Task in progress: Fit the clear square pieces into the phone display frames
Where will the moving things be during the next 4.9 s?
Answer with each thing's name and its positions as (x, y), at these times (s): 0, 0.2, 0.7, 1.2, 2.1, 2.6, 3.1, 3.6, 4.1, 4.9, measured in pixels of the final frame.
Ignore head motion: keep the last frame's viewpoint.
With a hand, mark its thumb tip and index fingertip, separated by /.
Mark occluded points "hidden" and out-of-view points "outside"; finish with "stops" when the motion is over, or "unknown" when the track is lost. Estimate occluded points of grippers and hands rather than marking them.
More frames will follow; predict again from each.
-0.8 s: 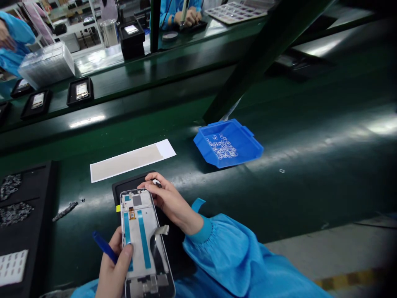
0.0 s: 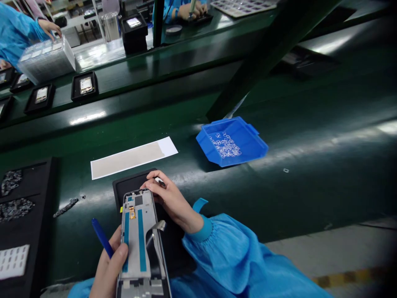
phone display frame with blue tape strips: (141, 244) (147, 240) (145, 217) (146, 210) (86, 112) stops
small black foam tray: (156, 225) (156, 225) (153, 227) (152, 224) (86, 119) stops
blue pen-shaped tool: (107, 247) (114, 250) (128, 245) (105, 259) (145, 206) (149, 205) stops
black tweezers: (159, 181) (166, 180) (172, 180) (186, 182) (168, 176) (164, 180) stops
left hand: (127, 235)/(131, 220) (136, 236)/(134, 220) (130, 237)/(123, 212) (116, 242)/(110, 220) (147, 188)/(160, 205) (156, 197)/(165, 206) stops
right hand: (145, 183)/(149, 179) (152, 178)/(155, 175) (160, 186)/(159, 178) (176, 179)/(174, 176) (155, 174)/(155, 174) (153, 181)/(151, 179) (155, 180)/(148, 178) (157, 178)/(150, 175) (157, 178)/(150, 177) (154, 180)/(149, 181)

